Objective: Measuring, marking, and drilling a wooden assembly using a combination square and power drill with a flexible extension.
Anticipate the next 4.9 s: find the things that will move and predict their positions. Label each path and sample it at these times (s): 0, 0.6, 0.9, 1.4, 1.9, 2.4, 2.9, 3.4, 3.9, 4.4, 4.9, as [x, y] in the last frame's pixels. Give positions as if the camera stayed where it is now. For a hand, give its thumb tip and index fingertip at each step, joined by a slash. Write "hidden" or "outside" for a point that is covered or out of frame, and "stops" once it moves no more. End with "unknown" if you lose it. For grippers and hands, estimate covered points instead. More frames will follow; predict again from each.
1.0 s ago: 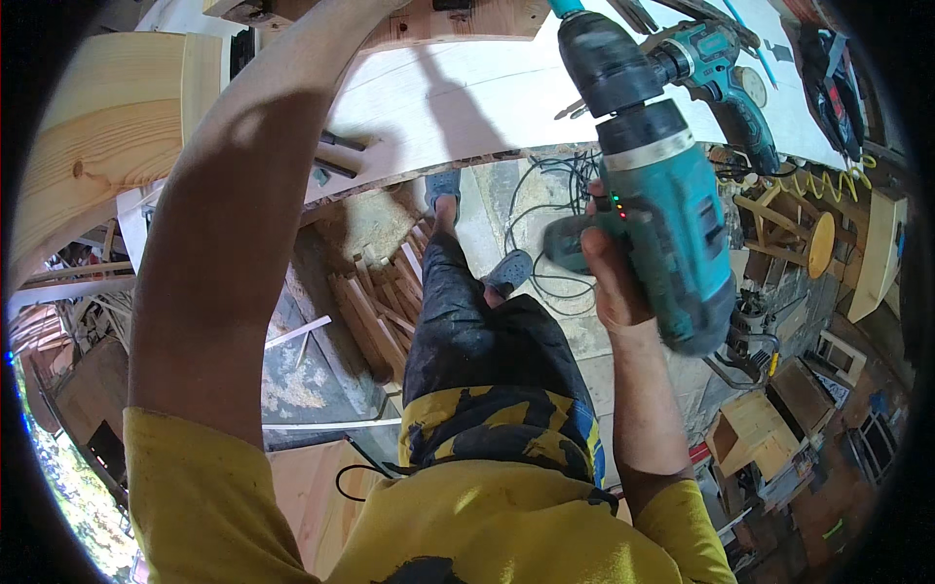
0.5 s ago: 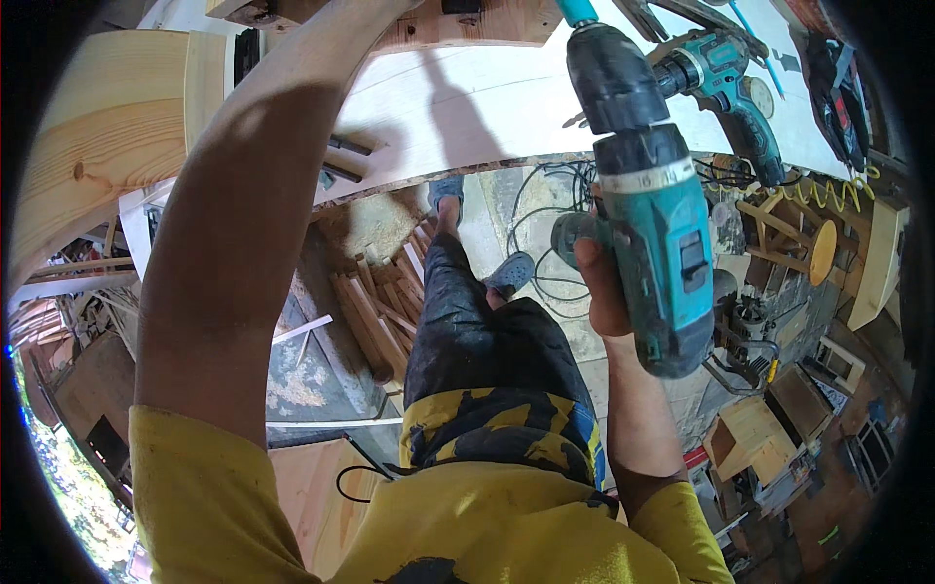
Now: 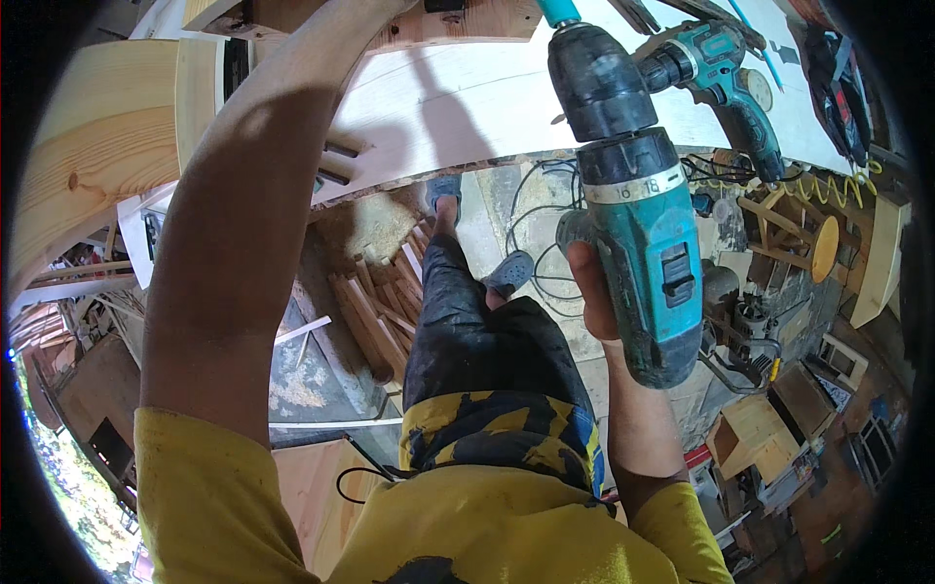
teal cordless drill with flexible extension: [633, 219] [631, 217] [637, 214] [632, 214] [599, 195] [588, 186] [661, 364] [639, 386] [602, 352] [604, 349] [597, 344]
left hand: outside outside outside outside outside outside [422, 33]/outside outside outside outside outside
right hand: [567, 241]/[605, 206] [563, 243]/[608, 200] [562, 246]/[610, 199] [558, 249]/[611, 195] [553, 236]/[622, 172] [544, 249]/[602, 162] [627, 392]/[660, 326] [618, 420]/[619, 381] [587, 385]/[588, 353] [589, 381]/[591, 352] [582, 378]/[584, 350]

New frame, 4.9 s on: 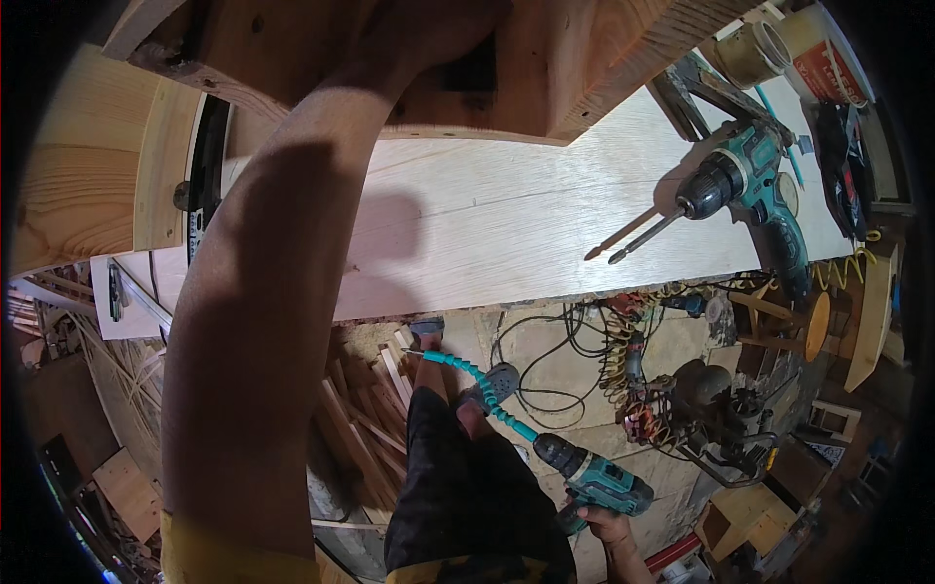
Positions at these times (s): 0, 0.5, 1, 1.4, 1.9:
teal cordless drill with flexible extension: [593, 476] [603, 483] [619, 487] stops
left hand: outside [488, 27]/outside [458, 111]/[470, 67] [481, 147]/[471, 83] [488, 120]/[477, 50]
right hand: [577, 512]/[579, 481] [585, 521]/[589, 488] [599, 529]/[601, 492] [595, 525]/[599, 488] [591, 527]/[595, 490]

